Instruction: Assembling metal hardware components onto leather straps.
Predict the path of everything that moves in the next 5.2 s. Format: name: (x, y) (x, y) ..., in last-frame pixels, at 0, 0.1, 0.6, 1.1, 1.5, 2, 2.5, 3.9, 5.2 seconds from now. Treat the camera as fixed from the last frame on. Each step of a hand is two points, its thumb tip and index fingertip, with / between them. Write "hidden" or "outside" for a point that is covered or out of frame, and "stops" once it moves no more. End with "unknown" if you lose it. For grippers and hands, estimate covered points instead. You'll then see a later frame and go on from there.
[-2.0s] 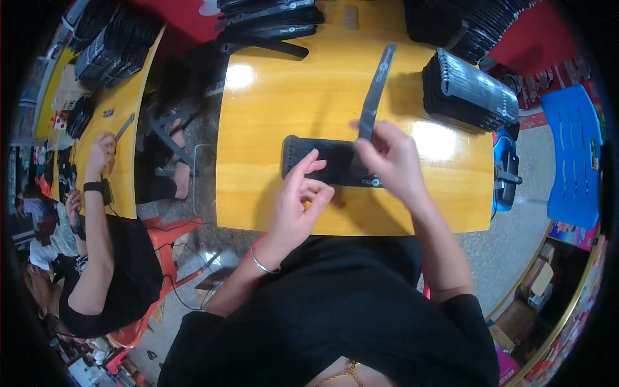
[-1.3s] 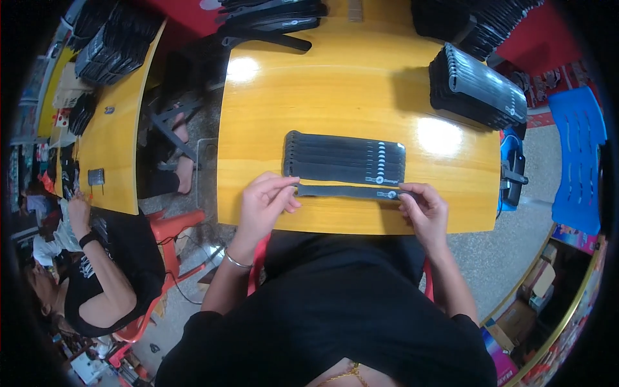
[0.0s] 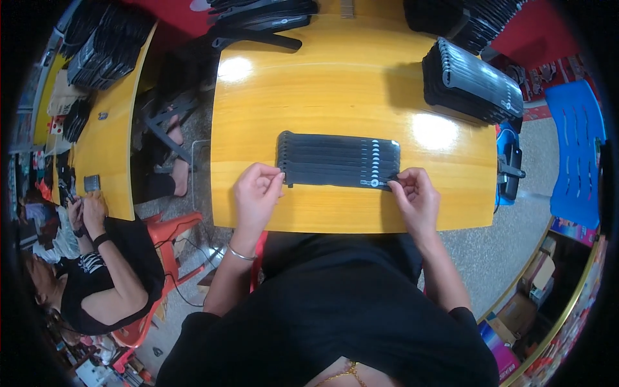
sheet of overlapping black straps: (339, 159) (339, 159) (339, 159) (339, 159) (339, 159) (345, 160) (339, 167) (490, 72) (473, 74)
left hand: (284, 174)/(281, 174) (284, 174)/(281, 174) (283, 173)/(280, 174) (313, 157)/(307, 125) (325, 156)/(320, 123) (330, 160)/(318, 122) (326, 161)/(314, 121) (452, 43)/(441, 34) (436, 51)/(427, 45)
right hand: (394, 180)/(404, 175) (394, 180)/(404, 175) (394, 178)/(404, 173) (336, 174)/(350, 128) (351, 159)/(363, 122) (385, 145)/(405, 127) (362, 150)/(363, 140) (525, 88)/(532, 79) (512, 93)/(519, 81)

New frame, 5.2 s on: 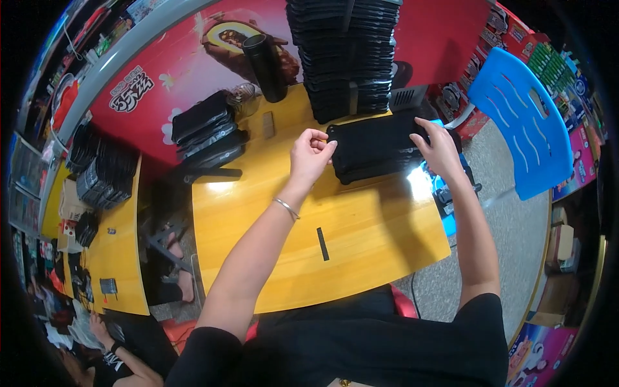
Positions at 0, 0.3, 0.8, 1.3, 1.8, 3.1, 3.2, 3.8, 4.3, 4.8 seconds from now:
bundle of black straps: (213, 172) (213, 172) (213, 172) (210, 178) (155, 202) (251, 257) (263, 262) (247, 233) (199, 247) (201, 262)
left hand: (336, 140)/(329, 137) (335, 138)/(328, 136) (324, 142)/(318, 138) (224, 182)/(228, 172) (157, 203)/(148, 190) (241, 250)/(264, 237) (253, 256)/(276, 244) (278, 254)/(274, 233) (243, 257)/(231, 238) (250, 262)/(236, 243)
right hand: (416, 133)/(422, 116) (416, 135)/(422, 116) (421, 136)/(427, 116) (418, 182)/(411, 174) (305, 233)/(297, 224) (377, 194)/(366, 183) (379, 192)/(370, 183) (298, 262)/(281, 240) (294, 269)/(271, 250) (298, 268)/(267, 256)

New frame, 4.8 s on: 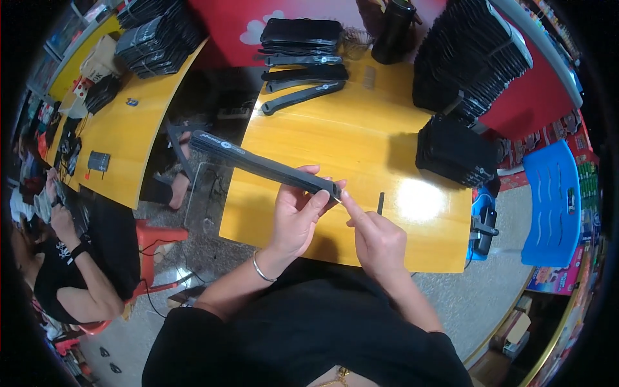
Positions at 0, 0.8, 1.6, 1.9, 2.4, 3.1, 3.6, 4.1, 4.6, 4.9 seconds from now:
bundle of black straps: (266, 167) (282, 219) (298, 224) (318, 242) (289, 159) (302, 156) (283, 180) (331, 195) (260, 163) (291, 159)
black strap with logo and eyelet: hidden hidden hidden hidden hidden hidden hidden (353, 199) (387, 139) (397, 143)
thin wooden toothpick: (347, 205) (345, 200) (345, 205) (345, 206) (348, 197) (330, 192) (349, 181) (363, 172) (375, 164) (389, 172)
left hand: (326, 192)/(318, 165) (336, 196)/(331, 181) (344, 201)/(327, 188) (340, 198)/(325, 192) (333, 187)/(321, 170) (331, 194)/(314, 166) (302, 231)/(307, 215) (303, 232)/(309, 228) (253, 194)/(272, 193) (301, 200)/(308, 183)
right hand: (365, 220)/(347, 194) (357, 214)/(356, 185) (368, 217)/(354, 194) (348, 223)/(338, 203) (352, 204)/(349, 180) (348, 203)/(345, 183) (374, 216)/(373, 185) (381, 194)/(371, 181) (392, 167)/(389, 154) (392, 178)/(398, 159)

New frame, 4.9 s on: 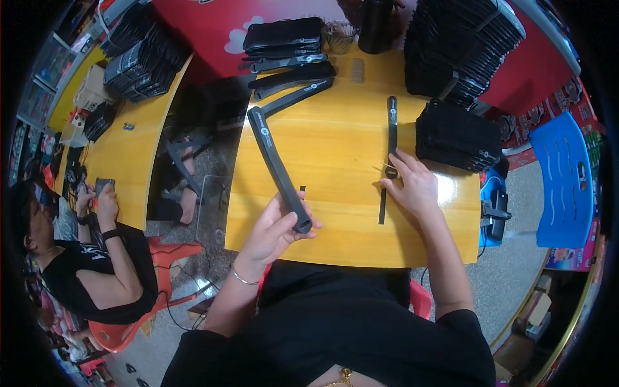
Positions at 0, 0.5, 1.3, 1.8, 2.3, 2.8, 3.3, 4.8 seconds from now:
bundle of black straps: (278, 171) (256, 175) (262, 235) (265, 171) (276, 167) (283, 222) (246, 180) (272, 170)
black strap with logo and eyelet: hidden hidden hidden hidden hidden (380, 164) (370, 126) (377, 131)
thin wooden toothpick: (389, 167) (328, 212) (329, 207) (322, 198) (385, 164) (456, 123) (389, 149) (376, 163)
left hand: (297, 209)/(303, 190) (312, 198)/(300, 176) (322, 202)/(300, 188) (322, 203)/(301, 175) (297, 203)/(303, 196) (261, 252)/(267, 250) (248, 211)/(262, 206) (307, 200)/(306, 179)
right hand: (392, 174)/(397, 153) (352, 220)/(333, 199) (335, 217)/(329, 189) (335, 204)/(329, 190) (343, 235)/(340, 204) (443, 123)/(431, 118) (397, 139)/(389, 127) (384, 168)/(378, 149)

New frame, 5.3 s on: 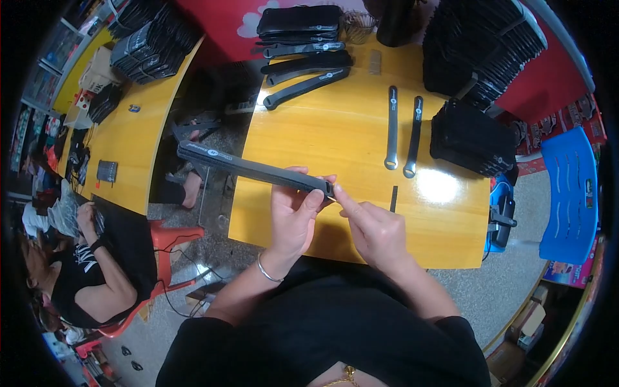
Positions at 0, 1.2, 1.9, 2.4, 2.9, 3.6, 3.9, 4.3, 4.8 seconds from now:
bundle of black straps: (256, 171) (240, 210) (230, 182) (239, 170) (265, 134) (277, 145) (289, 145) (284, 161) (218, 193)
black strap with logo and eyelet: hidden hidden hidden hidden hidden hidden hidden (302, 199) (401, 82)
left hand: (322, 191)/(306, 166) (303, 184)/(285, 172) (300, 171)/(279, 157) (306, 181)/(287, 160) (313, 177)/(296, 149) (285, 178)/(285, 165) (298, 189)/(301, 177) (280, 205)/(284, 197) (221, 219)/(231, 221)
right hand: (357, 210)/(340, 186) (327, 204)/(316, 172) (317, 191)/(312, 161) (324, 188)/(319, 170) (329, 185)/(324, 171) (338, 227)/(336, 197) (313, 202)/(311, 182) (322, 180)/(318, 174) (466, 75)/(465, 71)

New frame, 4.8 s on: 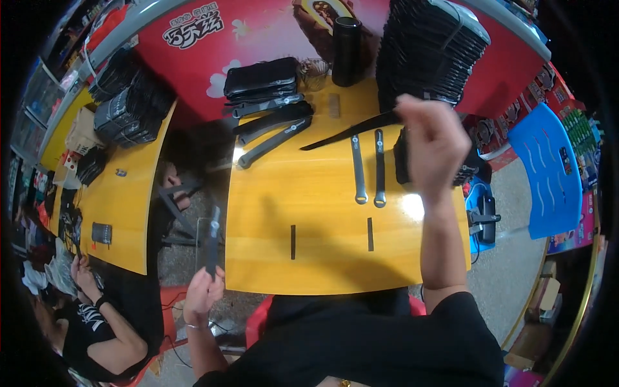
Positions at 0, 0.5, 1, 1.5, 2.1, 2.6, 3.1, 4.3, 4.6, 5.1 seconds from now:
bundle of black straps: (212, 249) (250, 216) (251, 209) (237, 224) (237, 256) (237, 252) (242, 267) (256, 201) (294, 217) (275, 215)
black strap with logo and eyelet: (353, 131) (332, 163) (338, 162) stops
thin wooden toothpick: hidden hidden hidden hidden (310, 238) (308, 238) (302, 241) (309, 228) (298, 232) (299, 246)
left hand: (218, 271)/(227, 272) (259, 240)/(270, 229) (288, 232)/(282, 212) (297, 236)/(279, 216) (301, 237)/(280, 222) (301, 237)/(281, 224) (300, 237)/(277, 228) (306, 243)/(291, 244) (308, 256)/(298, 242) (291, 250)/(296, 226)
right hand: (409, 109)/(407, 105) (336, 202)/(334, 195) (346, 202)/(337, 186) (328, 248)/(312, 226) (316, 244)/(311, 216) (313, 238)/(312, 222) (309, 244)/(305, 225) (321, 222)/(316, 215) (322, 236)/(313, 226) (318, 249)/(309, 240)

